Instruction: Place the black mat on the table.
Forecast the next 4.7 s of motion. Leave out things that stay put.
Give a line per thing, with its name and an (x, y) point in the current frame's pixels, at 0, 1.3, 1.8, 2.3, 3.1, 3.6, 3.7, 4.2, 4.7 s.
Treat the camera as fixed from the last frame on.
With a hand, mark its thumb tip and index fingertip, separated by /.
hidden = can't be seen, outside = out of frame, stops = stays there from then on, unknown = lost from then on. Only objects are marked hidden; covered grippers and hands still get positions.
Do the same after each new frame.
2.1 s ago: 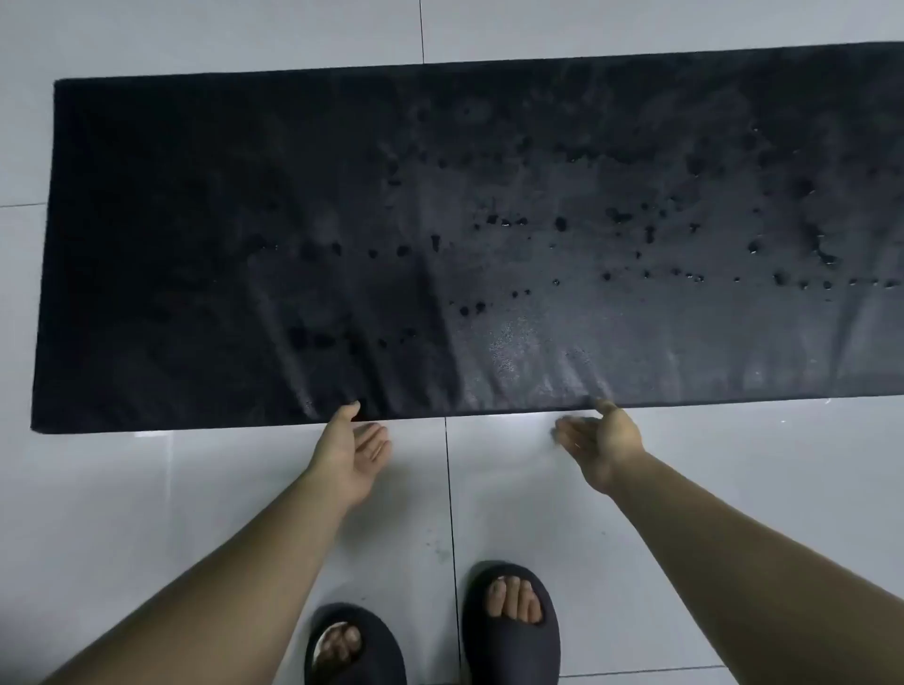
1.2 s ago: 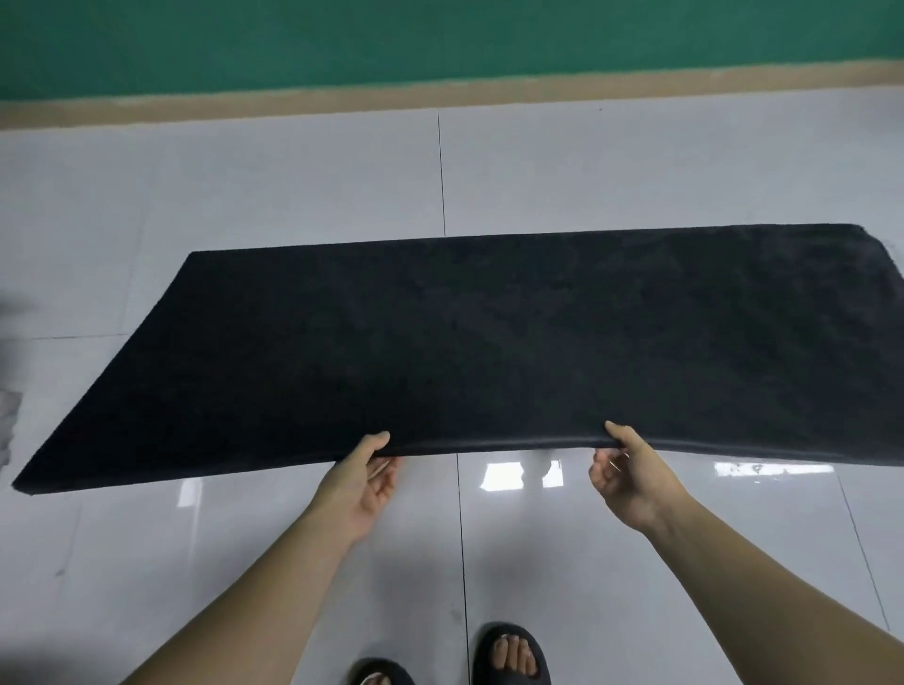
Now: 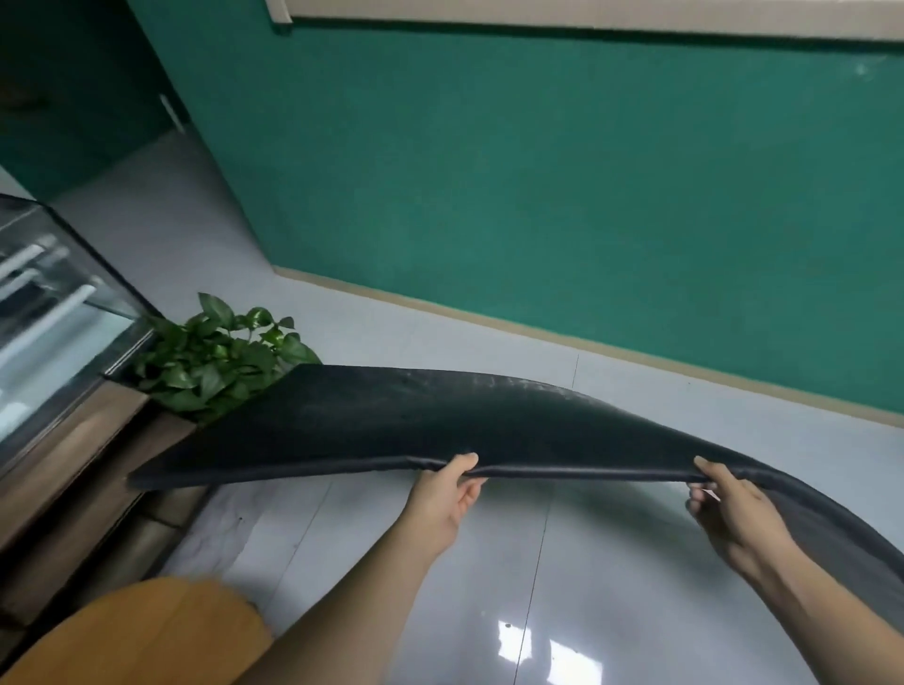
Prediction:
black mat: (551, 435) outside outside outside outside outside outside stops
left hand: (476, 459)/(471, 462) outside unknown
right hand: (697, 467)/(708, 479) (383, 643)/(419, 634) outside outside outside outside outside outside outside

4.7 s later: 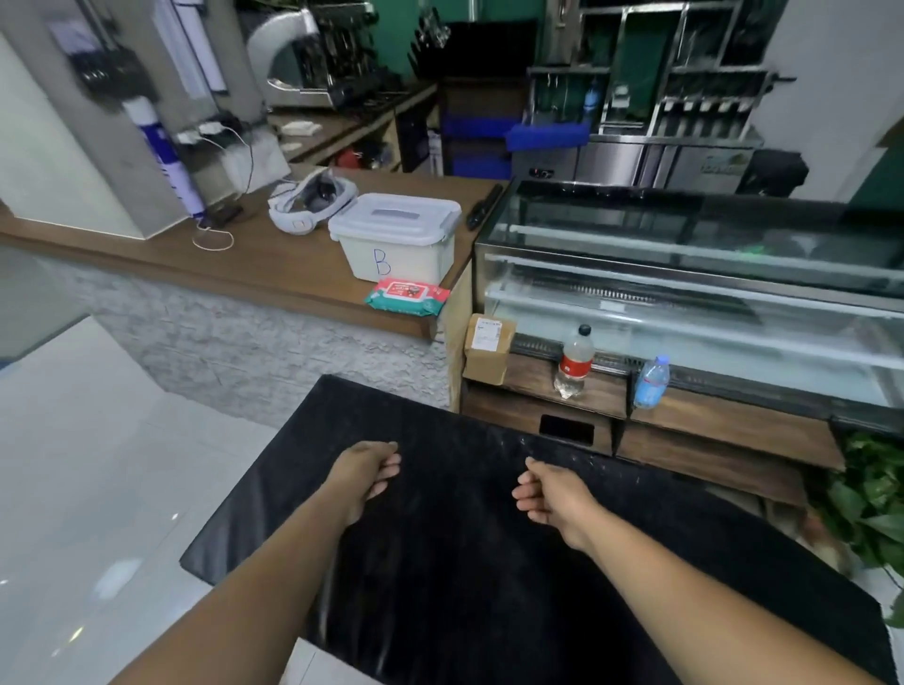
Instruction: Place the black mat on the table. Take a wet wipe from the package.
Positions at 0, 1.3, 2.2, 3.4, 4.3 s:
left hand: (392, 447)/(395, 451) (383, 293)/(381, 274) (379, 299)/(391, 278) (390, 304)/(394, 277) (392, 306)/(393, 280)
right hand: (531, 461)/(523, 485) (400, 288)/(413, 276) (398, 297)/(401, 284) (399, 294)/(402, 287) (396, 289)/(392, 291)

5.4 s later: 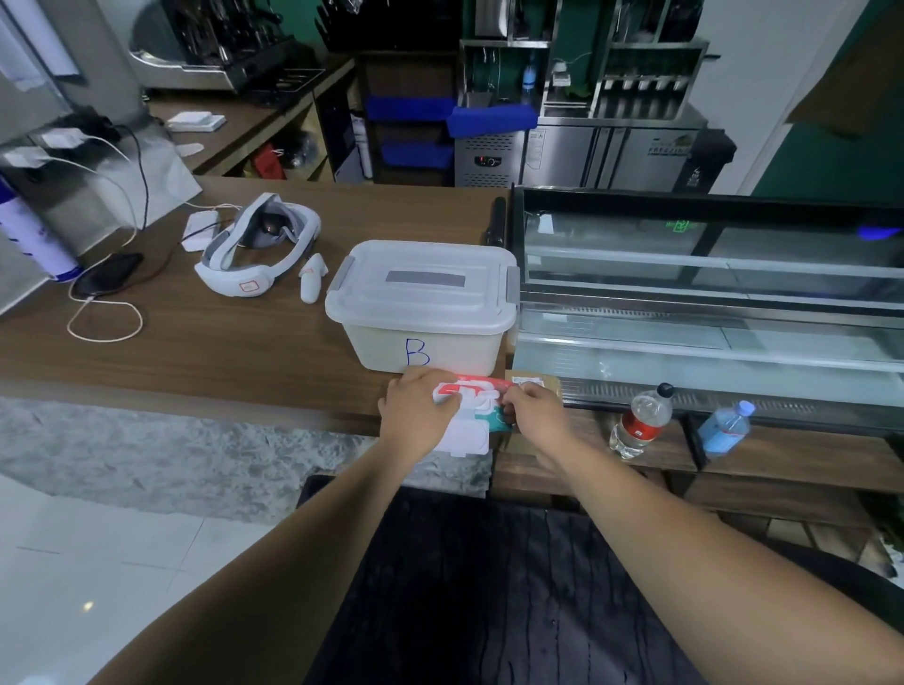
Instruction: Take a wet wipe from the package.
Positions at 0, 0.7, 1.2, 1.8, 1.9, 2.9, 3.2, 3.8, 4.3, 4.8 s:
red and teal wet wipe package: (468, 400) (467, 400) (463, 401) (467, 400) (472, 401) (461, 402) (458, 402) (453, 400) stops
white wet wipe: hidden (457, 389) (436, 382) (444, 386) (456, 392) (408, 382) (376, 401) (394, 461) (402, 417) (403, 430)
left hand: (455, 392)/(456, 378) (435, 377)/(436, 385) (404, 372)/(410, 370) (457, 381)/(454, 382) (472, 398)/(468, 387) (388, 365)/(394, 368) (358, 369)/(364, 372) (411, 398)/(428, 392) (414, 412)/(428, 397) (411, 438)/(428, 396)
right hand: (510, 398)/(505, 407) (507, 395)/(505, 411) (508, 397)/(507, 411) (509, 396)/(505, 408) (509, 396)/(506, 408) (511, 398)/(507, 411) (510, 395)/(506, 407) (473, 389)/(474, 409) (458, 398)/(448, 403) (446, 420)/(451, 400)

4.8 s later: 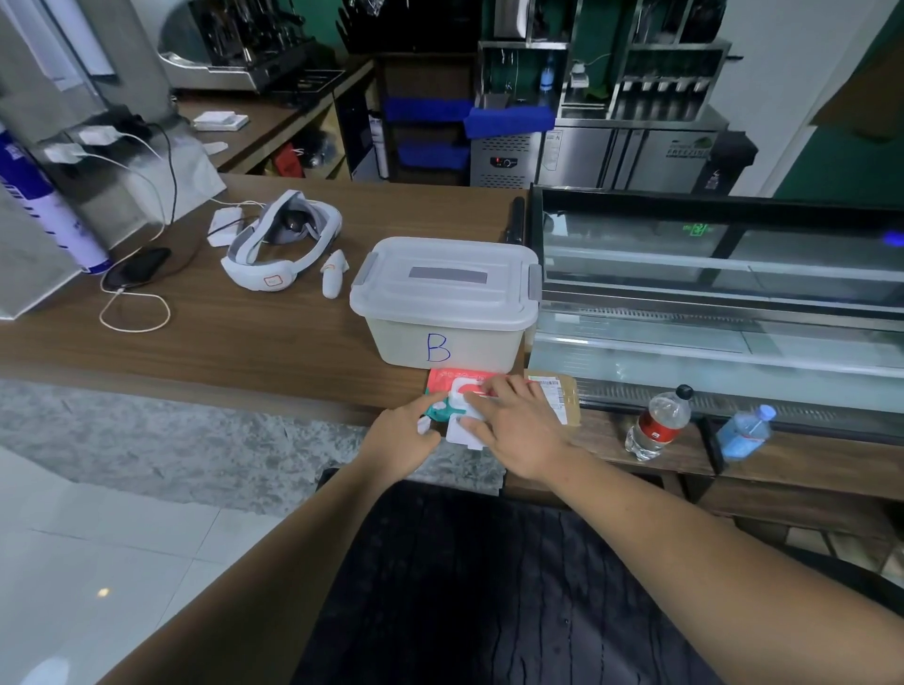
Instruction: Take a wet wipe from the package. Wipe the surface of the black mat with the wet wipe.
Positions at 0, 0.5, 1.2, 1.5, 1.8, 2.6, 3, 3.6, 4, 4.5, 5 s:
white wet wipe: (424, 424) (426, 413) (433, 386) (431, 385) (429, 387) (482, 608) (531, 677) (510, 655) (506, 644) outside outside
left hand: (432, 432)/(449, 391) (465, 413)/(461, 396) (461, 384)/(438, 397) (462, 386)/(440, 399) (459, 383)/(441, 395) (473, 569)/(483, 571) (521, 643)/(537, 640) (495, 625)/(501, 649) (487, 628)/(494, 629) outside (438, 682)/outside
right hand: (467, 414)/(471, 396) (475, 420)/(485, 377) (493, 387)/(486, 375) (495, 386)/(489, 384) (495, 390)/(488, 381) (503, 600)/(494, 598) (544, 680)/(537, 663) (520, 646)/(515, 640) (518, 638)/(509, 633) outside outside

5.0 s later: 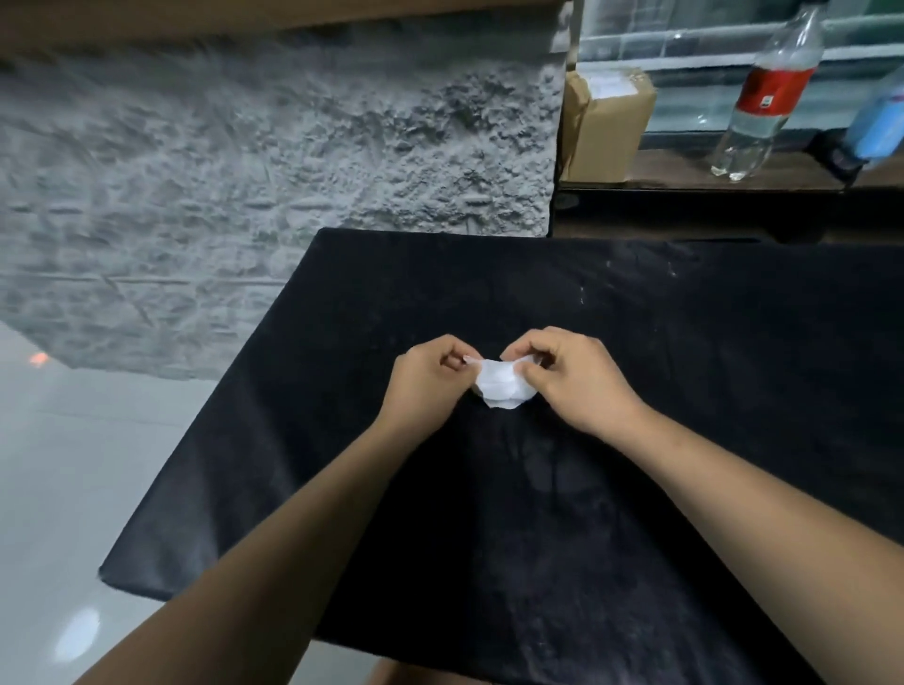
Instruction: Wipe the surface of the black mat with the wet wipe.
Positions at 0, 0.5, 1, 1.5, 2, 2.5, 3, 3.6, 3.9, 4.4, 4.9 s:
white wet wipe: (503, 381) (421, 363) (393, 330) (371, 321) (344, 331) (340, 278) (310, 274) (305, 254) (305, 263) (313, 237) (303, 248)
left hand: (473, 366)/(482, 367) (395, 343)/(399, 341) (368, 306)/(370, 306) (348, 298)/(351, 296) (330, 322)/(332, 316) (285, 295)/(282, 279) (298, 298)/(281, 284) stops
right hand: (527, 366)/(506, 363) (445, 353)/(427, 353) (421, 339)/(408, 323) (390, 326)/(379, 297) (344, 342)/(340, 309) (357, 267)/(345, 265) (328, 277)/(322, 281) (327, 244)/(314, 249) (318, 259)/(314, 261) (326, 238)/(326, 241) (316, 240)/(313, 245)

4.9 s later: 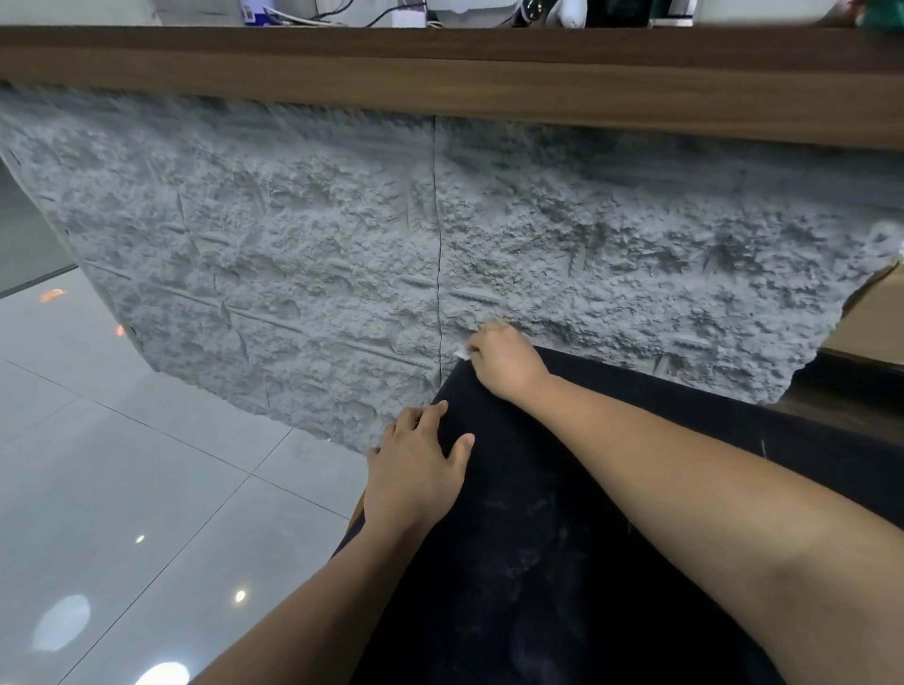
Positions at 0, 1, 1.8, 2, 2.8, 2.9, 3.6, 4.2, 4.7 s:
white wet wipe: (465, 352) (532, 345) (441, 383) (436, 395) (532, 376) (521, 380) (440, 410) (455, 422) (524, 414)
left hand: (466, 430)/(440, 398) (468, 430)/(443, 398) (468, 432)/(427, 397) (463, 436)/(429, 400) (472, 432)/(428, 399) (472, 432)/(427, 398) (412, 422)/(406, 383) (399, 415)/(406, 385) (387, 408)/(405, 392)
right hand: (483, 347)/(475, 350) (565, 356)/(549, 359) (467, 379)/(450, 374) (459, 392)/(442, 398) (560, 387)/(543, 385) (550, 390)/(532, 384) (463, 411)/(447, 411) (486, 429)/(467, 431) (559, 425)/(535, 420)

